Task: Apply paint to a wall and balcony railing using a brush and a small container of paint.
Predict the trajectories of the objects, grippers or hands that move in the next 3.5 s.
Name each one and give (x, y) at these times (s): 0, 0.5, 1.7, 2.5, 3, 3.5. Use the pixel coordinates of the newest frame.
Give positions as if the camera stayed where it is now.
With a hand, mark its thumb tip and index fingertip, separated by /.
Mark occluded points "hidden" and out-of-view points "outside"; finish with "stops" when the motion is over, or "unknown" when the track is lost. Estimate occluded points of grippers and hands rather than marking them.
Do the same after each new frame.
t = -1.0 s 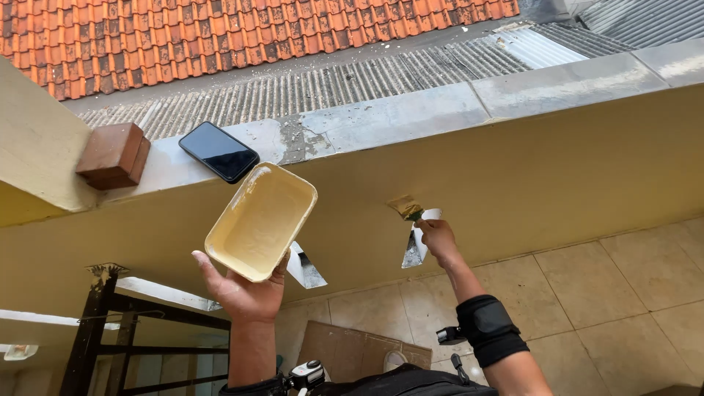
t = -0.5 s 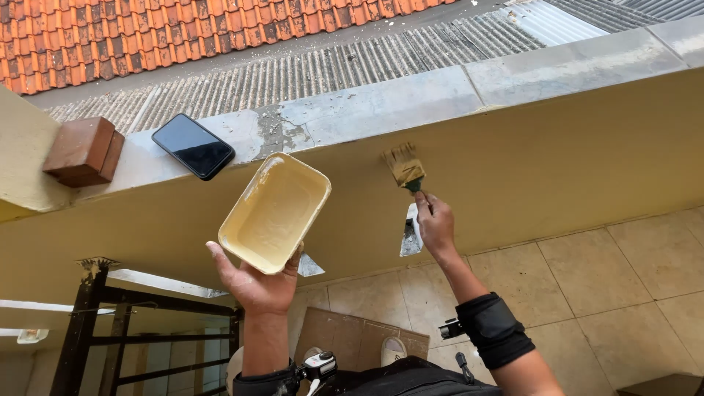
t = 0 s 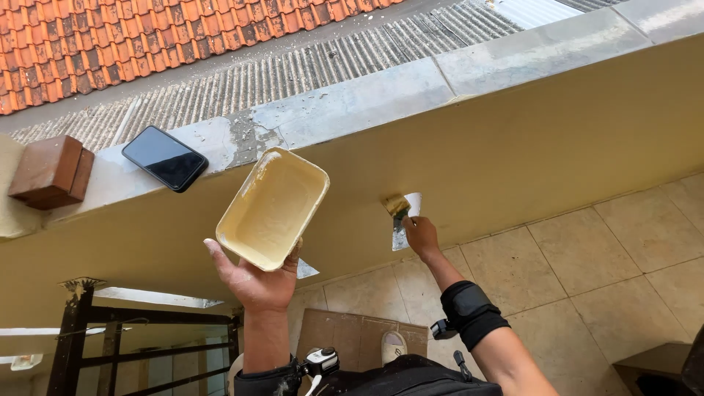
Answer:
rectangular plastic paint container: (273, 208) (274, 205) (278, 212) (273, 195) (244, 216) (193, 280)
green-handled paintbrush: (400, 211) (406, 181) (411, 199) (432, 177) (426, 199) (363, 243)
left hand: (204, 243)/(252, 206) (205, 243)/(254, 207) (212, 243)/(259, 211) (208, 229)/(255, 199) (186, 249)/(220, 217) (120, 316)/(168, 277)
right hand: (405, 214)/(406, 225) (414, 191)/(413, 194) (415, 203)/(419, 215) (439, 191)/(438, 195) (431, 206)/(434, 221) (376, 248)/(375, 257)

